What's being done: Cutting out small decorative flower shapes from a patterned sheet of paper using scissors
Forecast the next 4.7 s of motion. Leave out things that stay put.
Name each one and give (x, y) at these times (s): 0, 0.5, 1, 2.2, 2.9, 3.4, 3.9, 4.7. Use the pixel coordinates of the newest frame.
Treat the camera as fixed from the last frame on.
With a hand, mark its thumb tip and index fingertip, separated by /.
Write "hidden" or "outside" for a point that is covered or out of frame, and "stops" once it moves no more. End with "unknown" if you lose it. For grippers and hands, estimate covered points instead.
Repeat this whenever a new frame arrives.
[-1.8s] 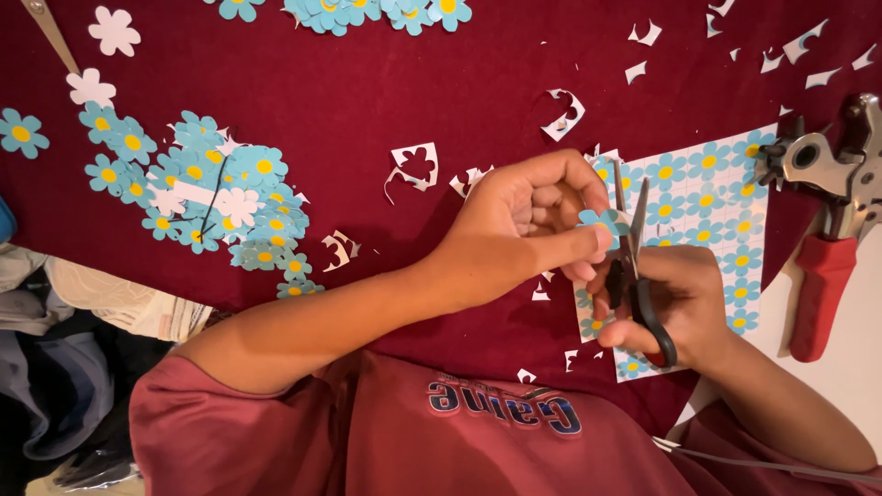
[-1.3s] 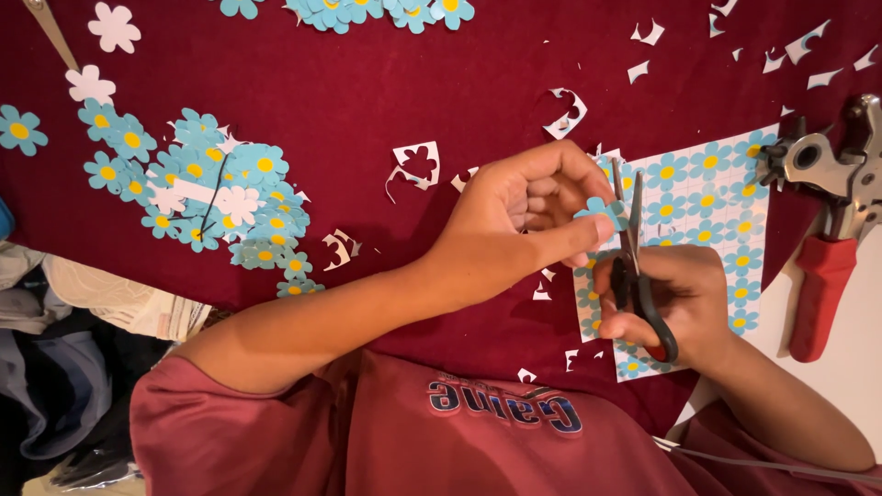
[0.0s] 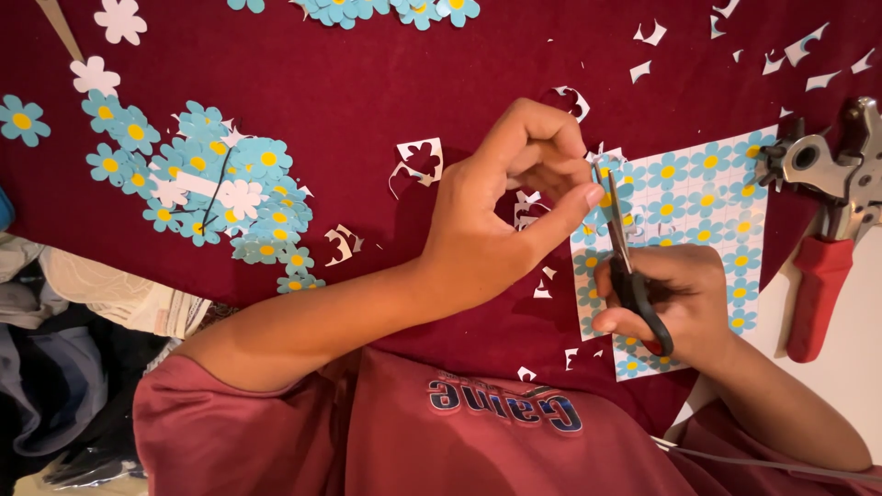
blue paper flower: (604, 197) (621, 215) (627, 231) (632, 238) (632, 246) (628, 252) (624, 249) (612, 238)
left hand: (592, 195)/(568, 164) (614, 223)/(604, 179) (624, 239)/(585, 229) (626, 242)/(614, 231) (627, 250)/(611, 240) (626, 254)/(608, 243) (626, 246)/(614, 235) (613, 221)/(585, 207)
right hand: (590, 326)/(609, 308) (609, 338)/(602, 297) (609, 330)/(606, 305) (608, 331)/(596, 298) (606, 338)/(589, 300) (598, 340)/(589, 303) (611, 349)/(595, 301) (600, 330)/(597, 298)

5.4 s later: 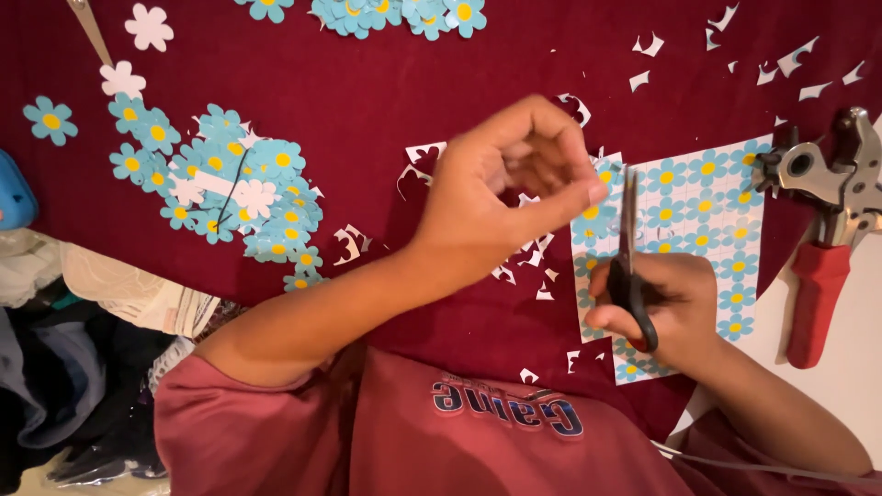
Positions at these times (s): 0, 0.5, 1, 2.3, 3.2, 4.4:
black-handled scissors: (626, 259) (637, 258) (748, 228) (734, 227) (764, 238) (762, 234)
blue paper flower: (593, 209) (316, 121) (315, 107) (293, 136) stops
left hand: (609, 189)/(580, 174) (298, 106)/(308, 57) (314, 129)/(312, 100) (646, 171)/(713, 188) (466, 78)/(499, 62) (440, 63)/(425, 29)
right hand: (590, 320)/(594, 297) (581, 307)/(595, 282) (663, 249)/(705, 211) (662, 265)/(686, 228) (678, 245)/(694, 243) (675, 242)/(693, 238)

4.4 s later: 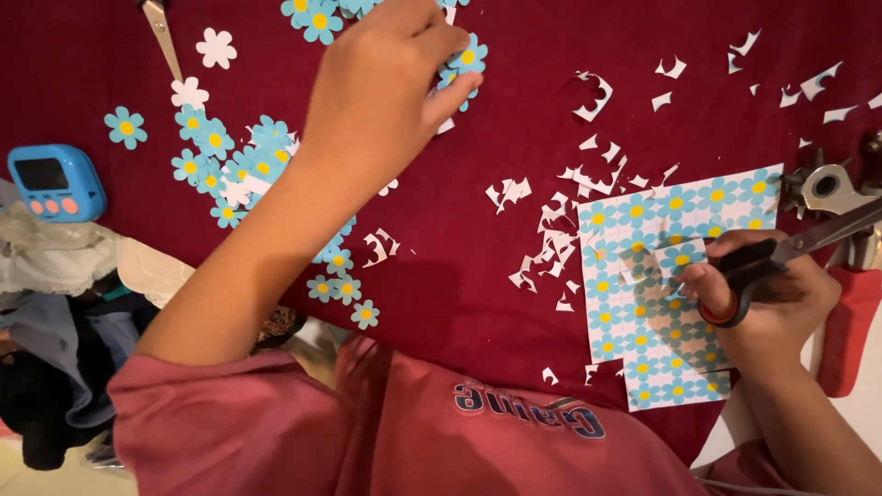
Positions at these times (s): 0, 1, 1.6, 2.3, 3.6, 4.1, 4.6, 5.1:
black-handled scissors: (783, 251) (783, 249) (780, 251) (781, 251) (675, 276) (722, 248) stops
white scrap with flower-shaped hole: (454, 172) (454, 172) (454, 172) (443, 136) (503, 213) (503, 213) (503, 213) hidden
small jagged white paper scrap: (380, 247) (380, 247) (380, 247) (380, 247) (380, 247) (380, 247) (388, 221) hidden
left hand: (468, 80)/(455, 49) (429, 71)/(442, 50) (433, 26)/(438, 24) (452, 148)/(446, 109) (585, 372)/(606, 289) (437, 254)/(380, 122) (375, 217)/(380, 245) (544, 216)/(583, 203)
right hand: (694, 257)/(712, 254) (692, 254)/(710, 256) (691, 254)/(710, 253) (692, 254)/(710, 254) (618, 316)/(620, 301) (647, 269)/(661, 263) (650, 264)/(664, 264) (651, 260)/(664, 260)

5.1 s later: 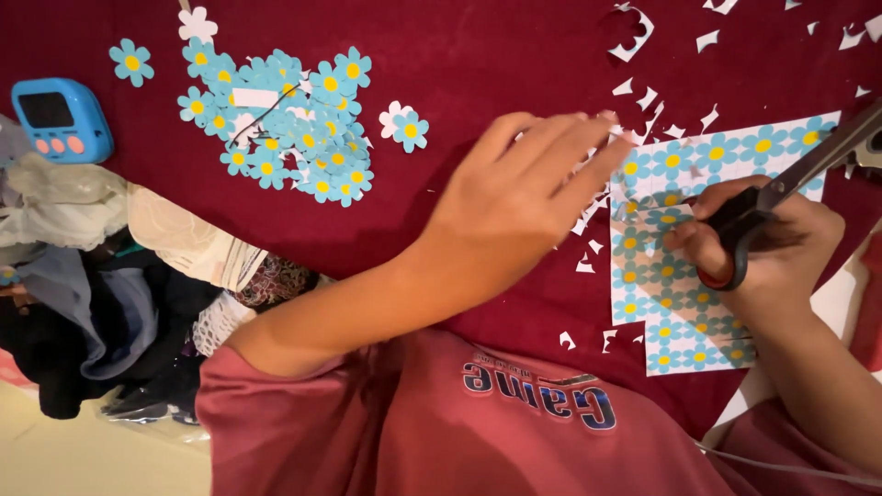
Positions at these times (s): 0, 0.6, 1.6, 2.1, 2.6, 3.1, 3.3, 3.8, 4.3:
black-handled scissors: (769, 197) (769, 200) (693, 224) (692, 213) (688, 211) (685, 212) (693, 213) (690, 214) (692, 227)
paper square with one blue flower: (664, 220) (664, 220) (686, 132) (683, 142) (679, 138) (672, 142) (675, 155) (673, 163) (674, 186)
left hand: (576, 155)/(621, 138) (599, 225)/(606, 173) (668, 130)/(639, 132) (669, 155)/(637, 148) (666, 148)/(645, 138) (668, 148)/(655, 124) (671, 167)/(666, 135) (675, 166)/(665, 126) (679, 180)/(656, 169)
right hand: (683, 216)/(698, 215) (670, 234)/(691, 226) (646, 289)/(637, 233) (644, 270)/(645, 236) (641, 255)/(642, 243) (637, 257)/(646, 247) (647, 269)/(642, 242) (650, 276)/(640, 245) (651, 290)/(634, 242)

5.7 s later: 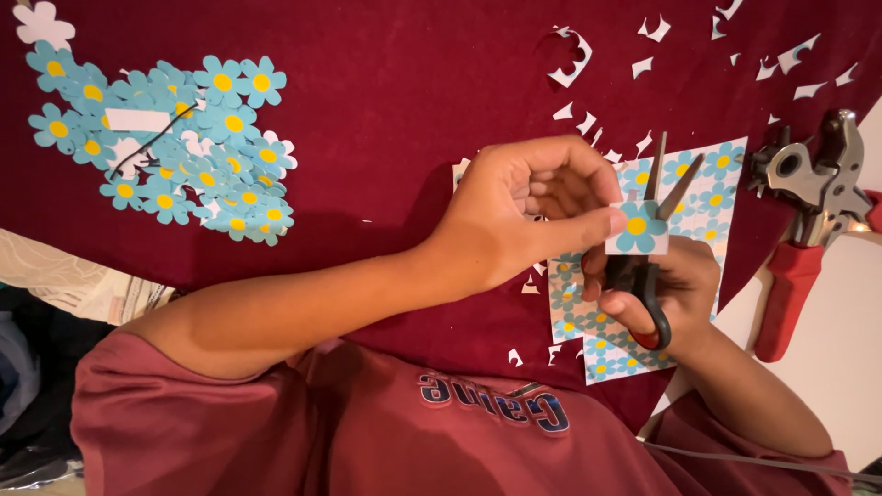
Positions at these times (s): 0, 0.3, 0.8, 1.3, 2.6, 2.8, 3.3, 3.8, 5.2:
black-handled scissors: (646, 240) (649, 238) (640, 243) (635, 252) (637, 243) (633, 244) (618, 252) (613, 251) (620, 250)
paper square with one blue flower: (637, 226) (636, 221) (618, 206) (607, 222) (620, 202) (620, 197) (611, 197) (619, 161) (616, 171)
left hand: (625, 223)/(613, 208) (624, 242)/(615, 188) (613, 187)/(594, 166) (612, 205)/(597, 185) (627, 226)/(604, 180) (621, 204)/(619, 169) (618, 190)/(602, 181) (607, 163)/(595, 140) (604, 173)/(594, 149)
right hand: (604, 296)/(596, 268) (602, 294)/(599, 267) (588, 293)/(594, 283) (599, 322)/(584, 278) (594, 298)/(589, 274) (588, 299)/(588, 274) (580, 300)/(587, 284) (578, 313)/(576, 284) (588, 321)/(581, 281)

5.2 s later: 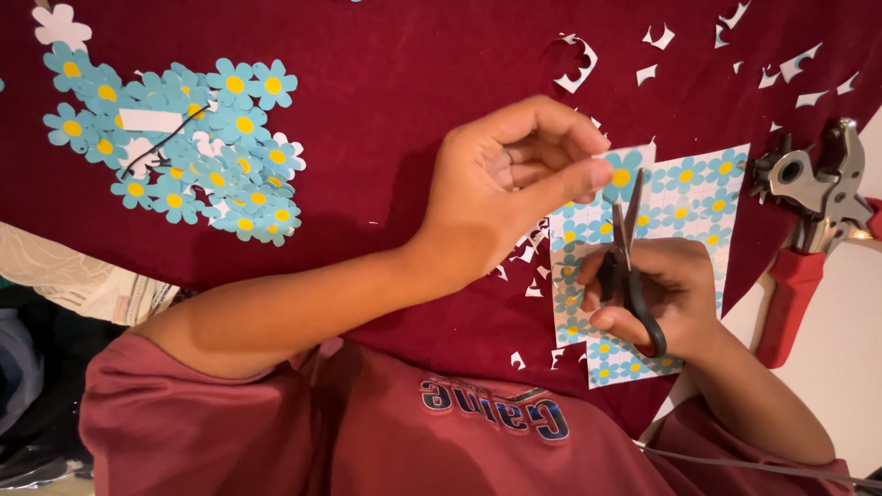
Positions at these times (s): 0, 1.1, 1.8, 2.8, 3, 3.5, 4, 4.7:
black-handled scissors: (624, 254) (623, 247) (637, 237) (695, 243) (687, 238) (638, 254) (650, 243) (642, 245)
paper square with one blue flower: (622, 175) (622, 189) (620, 196) (617, 223) (624, 256) (628, 211) (633, 214) (625, 203)
left hand: (610, 177)/(600, 153) (618, 194)/(611, 167) (608, 215)/(622, 178) (596, 234)/(630, 208) (605, 264)/(632, 255) (622, 216)/(617, 197) (627, 229)/(612, 208) (622, 210)/(617, 185)
right hand: (592, 323)/(585, 284) (588, 307)/(590, 284) (597, 306)/(585, 269) (617, 273)/(625, 245) (620, 265)/(635, 281) (593, 334)/(589, 260) (601, 309)/(604, 285) (595, 305)/(596, 280)

